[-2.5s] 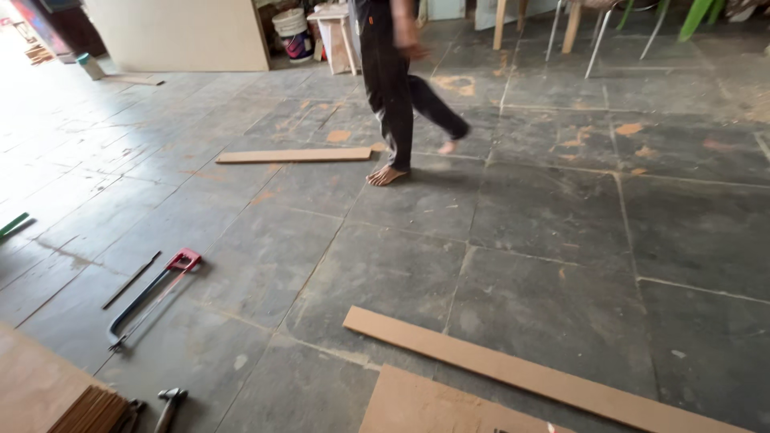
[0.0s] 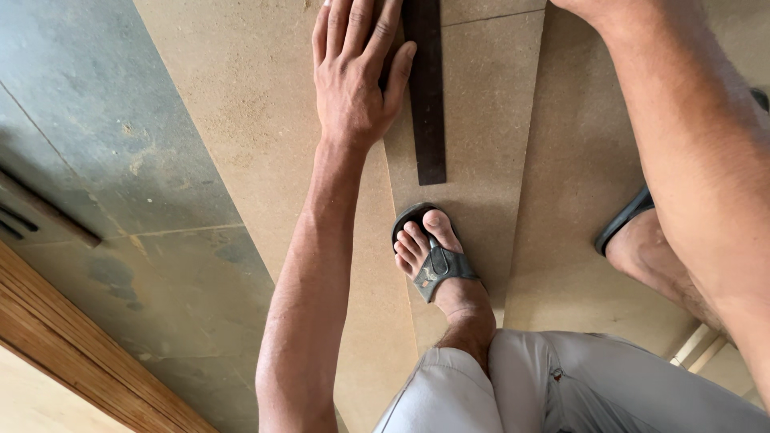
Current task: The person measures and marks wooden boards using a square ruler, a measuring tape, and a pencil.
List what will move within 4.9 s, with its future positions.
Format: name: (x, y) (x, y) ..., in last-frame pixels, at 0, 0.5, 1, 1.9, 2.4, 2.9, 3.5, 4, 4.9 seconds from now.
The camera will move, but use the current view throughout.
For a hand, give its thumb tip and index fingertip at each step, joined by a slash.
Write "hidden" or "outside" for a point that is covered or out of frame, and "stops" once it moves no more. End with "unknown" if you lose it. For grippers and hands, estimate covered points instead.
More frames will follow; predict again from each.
short red pencil: hidden hidden hidden (465, 29) (459, 72) (458, 145) (457, 165) stops
left hand: (409, 43)/outside (421, 71)/outside (435, 106)/outside (433, 112)/outside (434, 112)/(424, 10) (431, 101)/(413, 26) (429, 103)/(414, 18) (431, 109)/(419, 10) (430, 106)/(418, 6)

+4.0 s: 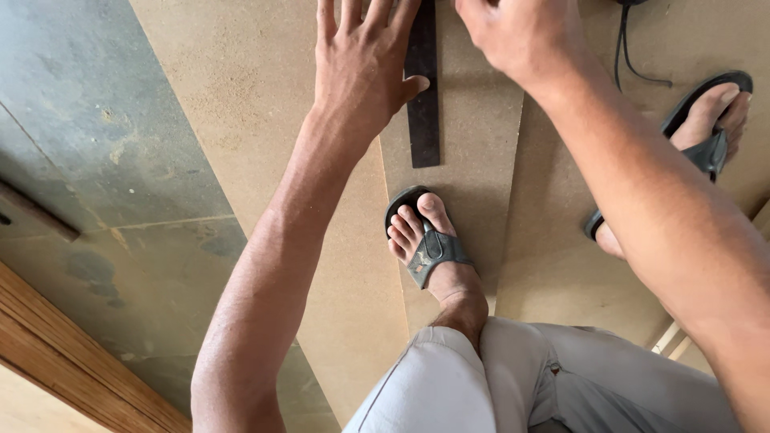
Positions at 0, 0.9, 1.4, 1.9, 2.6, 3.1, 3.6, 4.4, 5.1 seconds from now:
black metal try square: (422, 54) (423, 54) (422, 51) outside outside outside stops
short red pencil: (450, 143) (450, 139) hidden hidden hidden (501, 28) (482, 20) stops
left hand: (424, 89)/outside (422, 86)/outside (419, 87)/outside (375, 47)/outside (370, 30)/outside (334, 16)/outside (327, 11)/outside (332, 7)/outside (331, 6)/outside
right hand: outside/(474, 20) (454, 136)/(456, 135) outside unknown

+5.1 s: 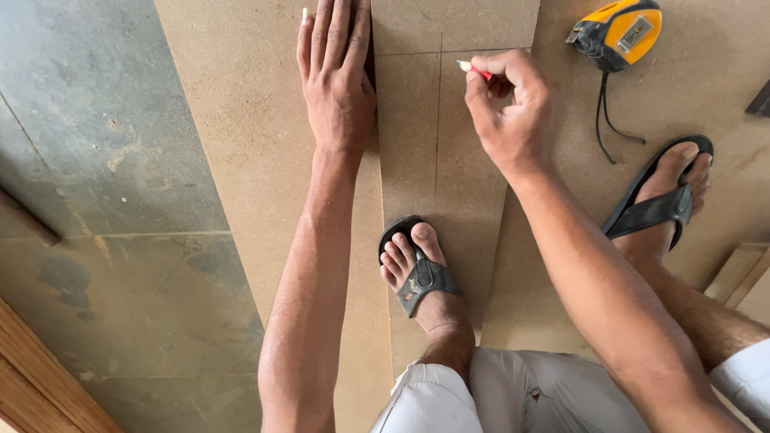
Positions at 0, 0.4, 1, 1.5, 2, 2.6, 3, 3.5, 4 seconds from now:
short red pencil: (478, 72) (464, 124) (486, 71) (510, 57) (472, 69) (466, 57) (467, 62) stops
right hand: (473, 75)/(476, 73) (459, 123)/(462, 122) (480, 75)/(482, 74) (509, 56)/(512, 57) (466, 75)/(469, 73) (463, 58)/(467, 62) (465, 64)/(470, 65) stops

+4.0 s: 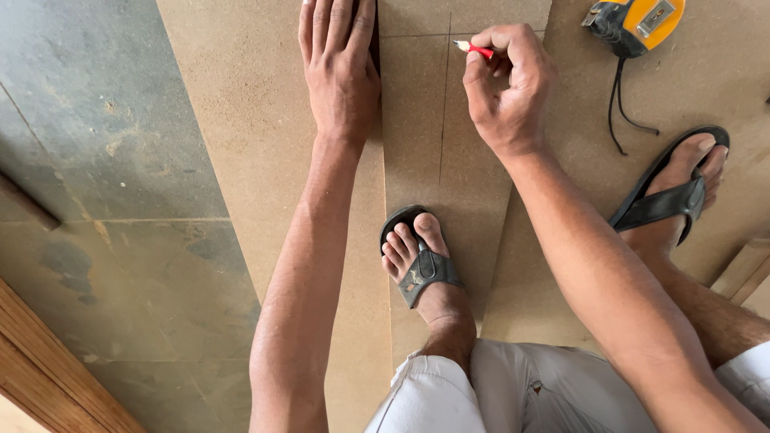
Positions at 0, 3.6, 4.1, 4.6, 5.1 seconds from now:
left hand: (354, 35)/outside (440, 59)/outside stops

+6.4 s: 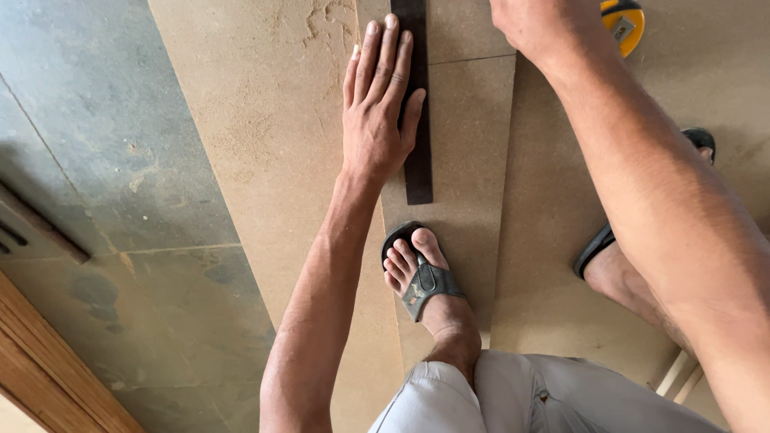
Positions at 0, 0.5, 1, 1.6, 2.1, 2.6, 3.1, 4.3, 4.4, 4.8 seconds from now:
black metal try square: (417, 72) (418, 71) (422, 71) (421, 74) (420, 72) (421, 70) (421, 73) hidden hidden (287, 50)
short red pencil: hidden hidden hidden (445, 21) outside (432, 11) (436, 78) hidden hidden hidden
left hand: (420, 86)/(406, 35) (420, 84)/(406, 33) (417, 84)/(408, 33) (414, 85)/(408, 33) (412, 84)/(408, 33) (414, 85)/(408, 33) (413, 85)/(407, 34) (332, 105)/(317, 68) (295, 103)/(281, 67) (271, 140)/(244, 117)

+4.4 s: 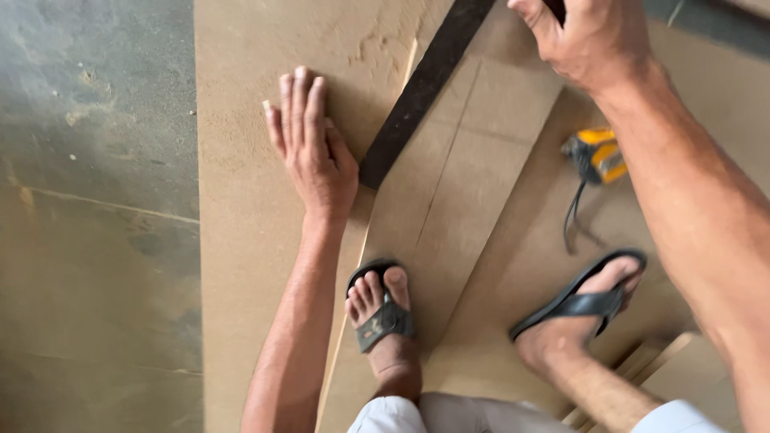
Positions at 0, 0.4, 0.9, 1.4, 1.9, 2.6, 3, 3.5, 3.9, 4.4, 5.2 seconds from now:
black metal try square: hidden (321, 62) (332, 220) stops
short red pencil: hidden hidden hidden hidden (391, 171) (524, 125) (485, 128) (471, 126) (464, 127) (470, 135) (480, 127)
left hand: (321, 118)/(321, 81) (284, 146)/(265, 115) (334, 307)/(304, 296) (381, 271)/(349, 268) (387, 231)/(352, 221) (400, 203)/(370, 200) (410, 199)/(379, 190) stops

